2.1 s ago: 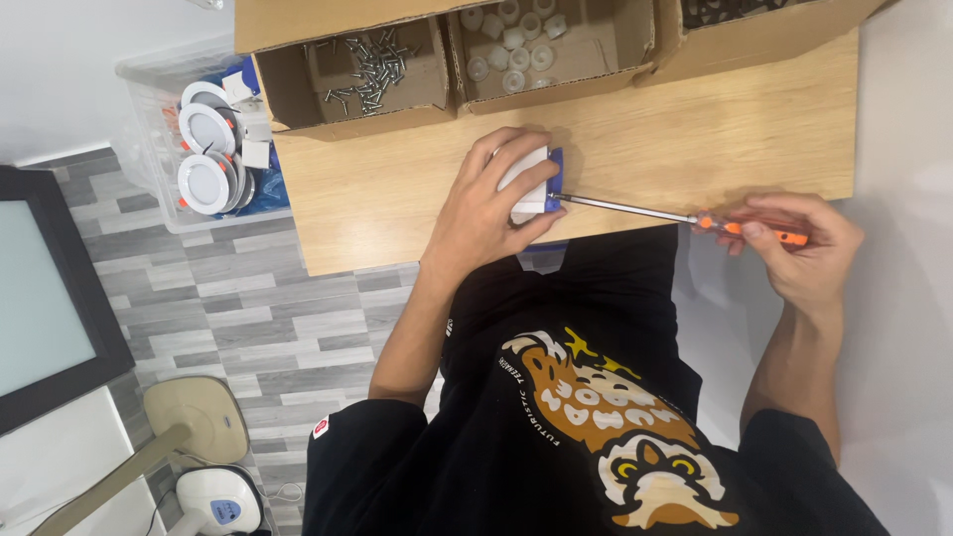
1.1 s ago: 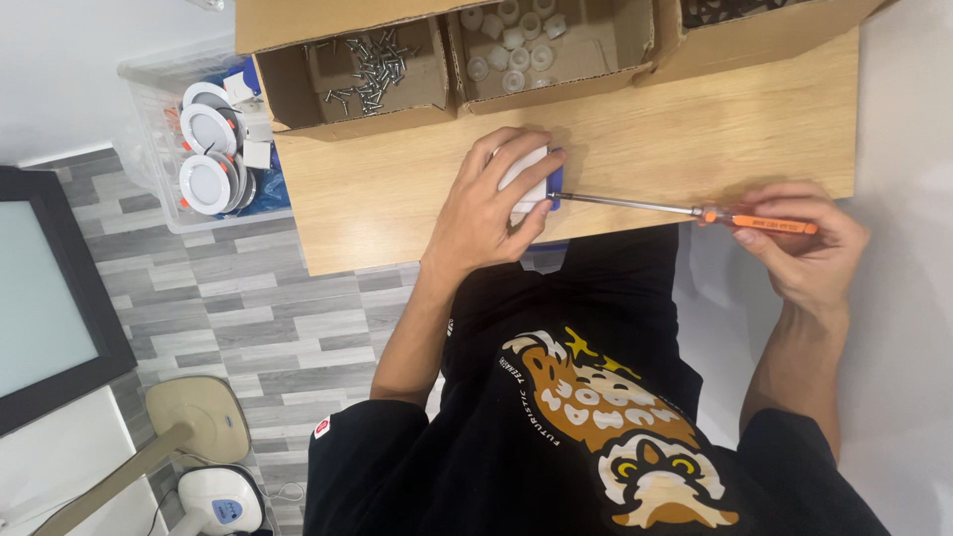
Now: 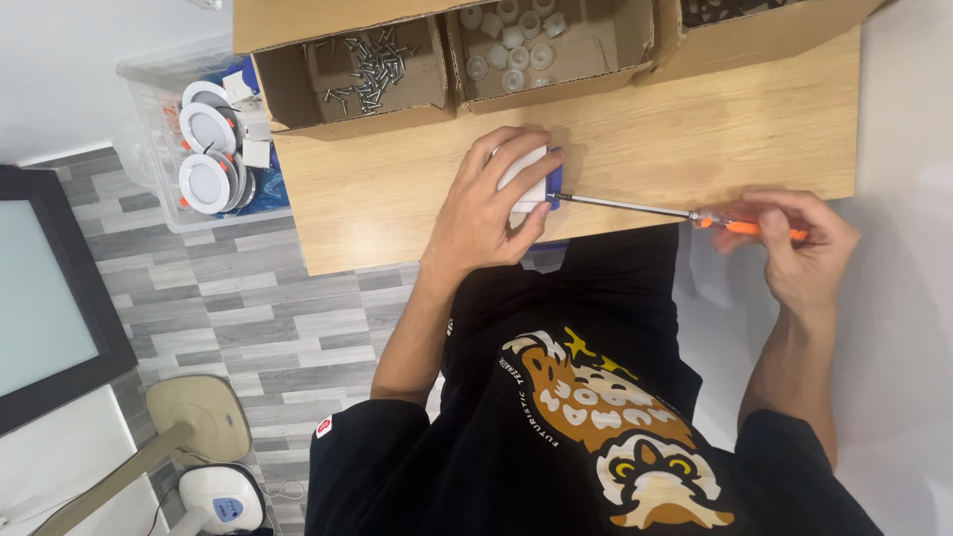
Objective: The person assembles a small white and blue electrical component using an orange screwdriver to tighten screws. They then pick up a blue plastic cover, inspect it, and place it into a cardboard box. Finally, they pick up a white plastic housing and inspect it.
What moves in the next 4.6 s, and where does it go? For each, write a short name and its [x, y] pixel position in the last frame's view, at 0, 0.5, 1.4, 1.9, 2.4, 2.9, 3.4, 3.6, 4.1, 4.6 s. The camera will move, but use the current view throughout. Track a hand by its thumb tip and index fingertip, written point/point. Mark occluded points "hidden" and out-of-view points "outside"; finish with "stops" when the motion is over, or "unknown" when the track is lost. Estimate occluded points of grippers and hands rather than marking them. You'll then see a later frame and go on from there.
orange-handled screwdriver: [694, 216] [698, 211] [700, 209] [698, 216] [699, 212] [704, 212] [713, 214] [721, 212] [724, 208] [726, 194]
left hand: [548, 200]/[561, 159] [549, 199]/[560, 160] [546, 194]/[559, 159] [547, 191]/[557, 160] [546, 193]/[556, 163] [566, 203]/[558, 169] [560, 207]/[556, 191] [485, 149]/[480, 140] [456, 150]/[450, 134] [560, 203]/[545, 148]
right hand: [764, 209]/[746, 198] [746, 233]/[766, 231] [746, 237]/[769, 243] [741, 244]/[765, 262] [758, 223]/[763, 210] [754, 236]/[767, 237] [771, 239]/[785, 243] [777, 239]/[793, 245] [771, 242]/[796, 237] [807, 213]/[815, 198]

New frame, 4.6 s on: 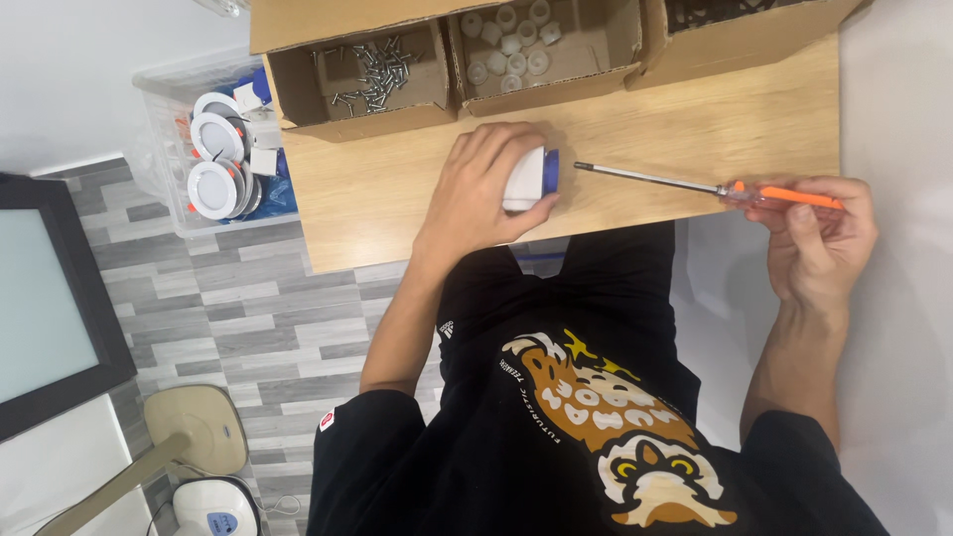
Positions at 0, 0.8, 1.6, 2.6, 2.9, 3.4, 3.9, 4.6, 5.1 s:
orange-handled screwdriver: [718, 191] [709, 200] [702, 211] [691, 219] [691, 218] [688, 223] [693, 214] stops
left hand: [557, 197]/[542, 144] [564, 194]/[546, 166] [555, 199]/[551, 174] [551, 202]/[562, 184] stops
right hand: [796, 206]/[803, 193] [790, 210]/[791, 196] [782, 222]/[786, 205] [757, 216]/[748, 212] [734, 238]/[756, 218] [747, 212]/[735, 216] [745, 236]/[757, 208] [763, 207]/[744, 200] [736, 232]/[759, 213]

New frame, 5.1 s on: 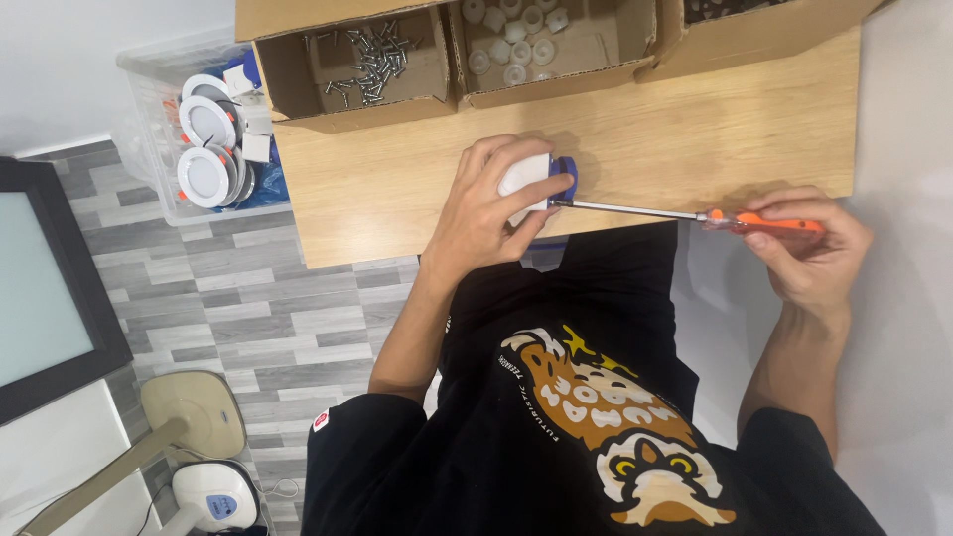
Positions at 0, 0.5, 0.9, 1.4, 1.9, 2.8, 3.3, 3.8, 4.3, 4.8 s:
orange-handled screwdriver: [700, 217] [699, 218] [698, 217] [702, 215] [699, 219] [699, 216] [699, 218] [703, 219] [713, 217] [732, 208]
left hand: [557, 201]/[568, 181] [555, 202]/[568, 181] [556, 202]/[569, 181] [557, 202]/[569, 181] [554, 203]/[566, 182] [554, 202]/[567, 180] [551, 204]/[565, 182] [544, 201]/[562, 182] [560, 200]/[557, 193] [397, 103]/[384, 107]
right hand: [743, 235]/[768, 215] [750, 228]/[760, 209] [770, 222]/[756, 197] [750, 235]/[776, 214] [750, 224]/[759, 208] [737, 237]/[765, 214] [761, 225]/[762, 206] [750, 238]/[768, 224] [766, 240]/[792, 223] [797, 231]/[819, 217]

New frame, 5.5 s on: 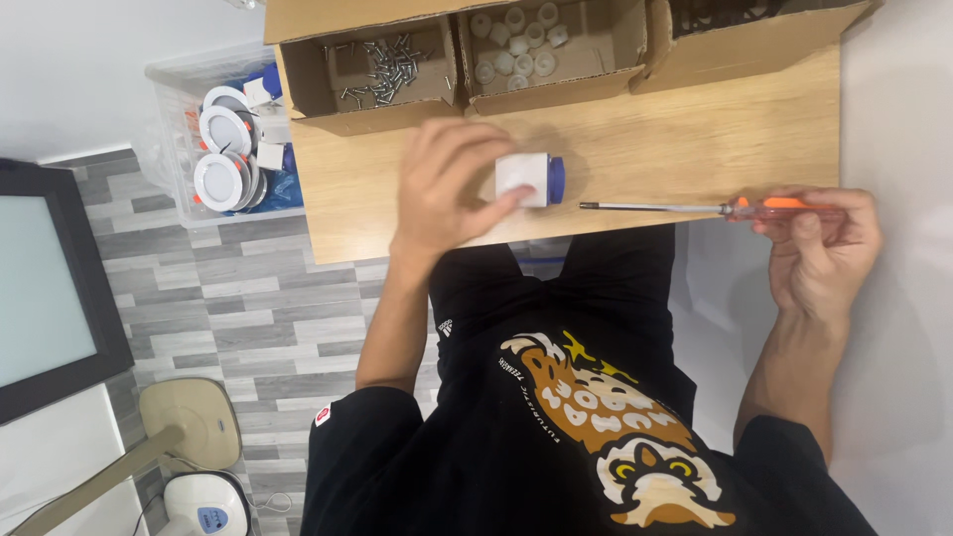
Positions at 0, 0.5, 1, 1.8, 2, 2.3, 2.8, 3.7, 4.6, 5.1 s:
orange-handled screwdriver: [721, 210] [720, 219] [720, 210] [697, 224] [694, 224] stops
left hand: [536, 193]/[513, 148] [570, 217]/[543, 149] [558, 200]/[544, 168] [559, 220]/[551, 193] [556, 219]/[550, 195] [546, 212]/[552, 197] stops
right hand: [805, 214]/[809, 202] [791, 215]/[805, 213] [807, 213]/[808, 203] [779, 229]/[784, 214] [775, 227]/[780, 214] [769, 222]/[770, 221] [749, 243]/[765, 224] [729, 248]/[749, 238] [733, 252]/[754, 216] [739, 241]/[761, 222]

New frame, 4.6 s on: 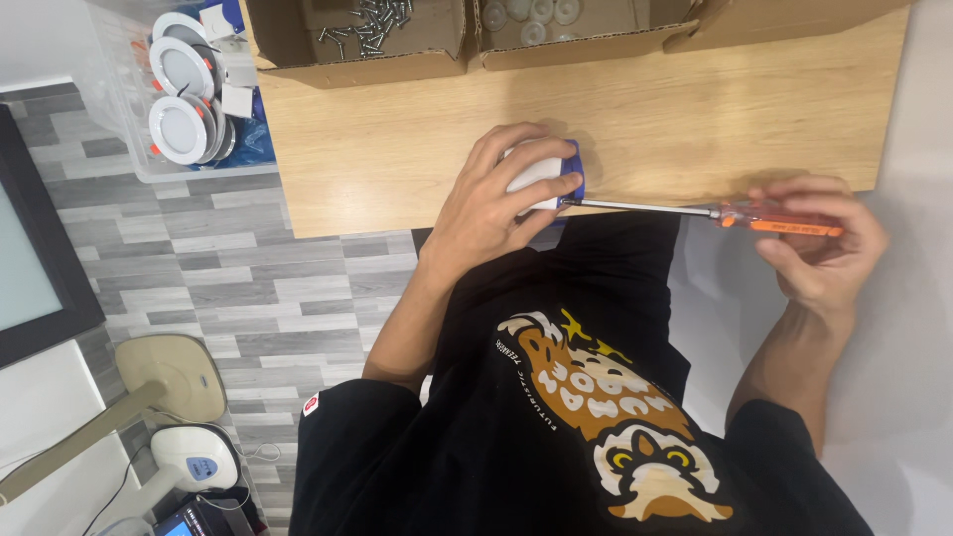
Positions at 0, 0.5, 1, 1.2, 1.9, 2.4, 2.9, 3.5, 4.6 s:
right hand: [760, 244]/[789, 205] [766, 230]/[794, 210] [772, 231]/[780, 208] [759, 234]/[789, 216] [762, 229]/[793, 210] [767, 229]/[770, 209] [771, 219]/[768, 204] [779, 209]/[765, 203] [757, 228]/[780, 211]

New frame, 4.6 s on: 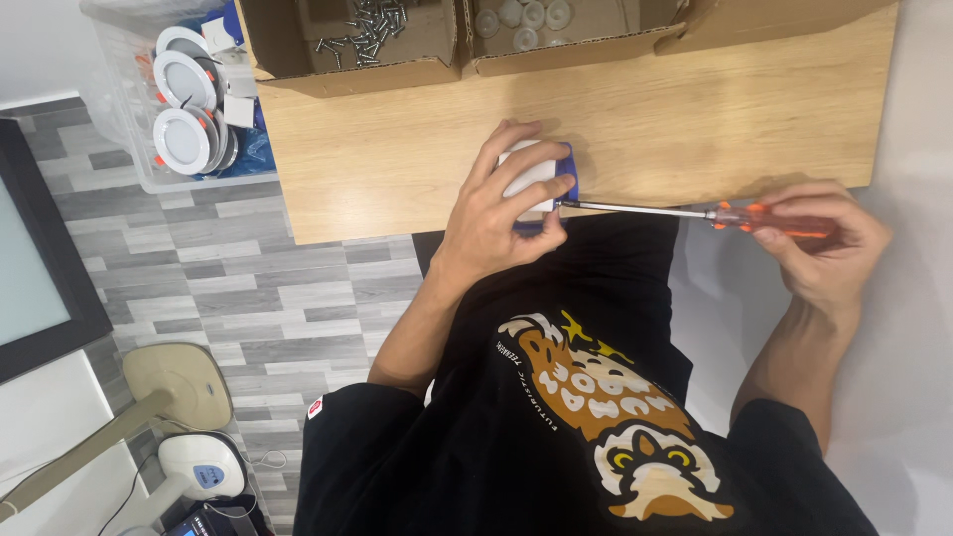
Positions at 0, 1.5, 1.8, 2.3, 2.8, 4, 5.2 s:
orange-handled screwdriver: [710, 214] [732, 217] [719, 194] [703, 153] [624, 130] [671, 127] [671, 127]
blue socket cover with black core: [566, 173] [565, 174] [562, 183] [562, 183] [555, 173] [589, 154] hidden
left hand: [554, 204]/[568, 187] [572, 193]/[569, 196] [406, 76]/[396, 72] [546, 185]/[518, 146] [580, 209]/[566, 134] [611, 213]/[621, 133] unknown
right hand: [753, 226]/[775, 208] [786, 239]/[813, 245] [763, 209]/[788, 215] [749, 165]/[770, 165] [678, 136]/[697, 111] [620, 104]/[618, 78] [697, 56]/[689, 56]

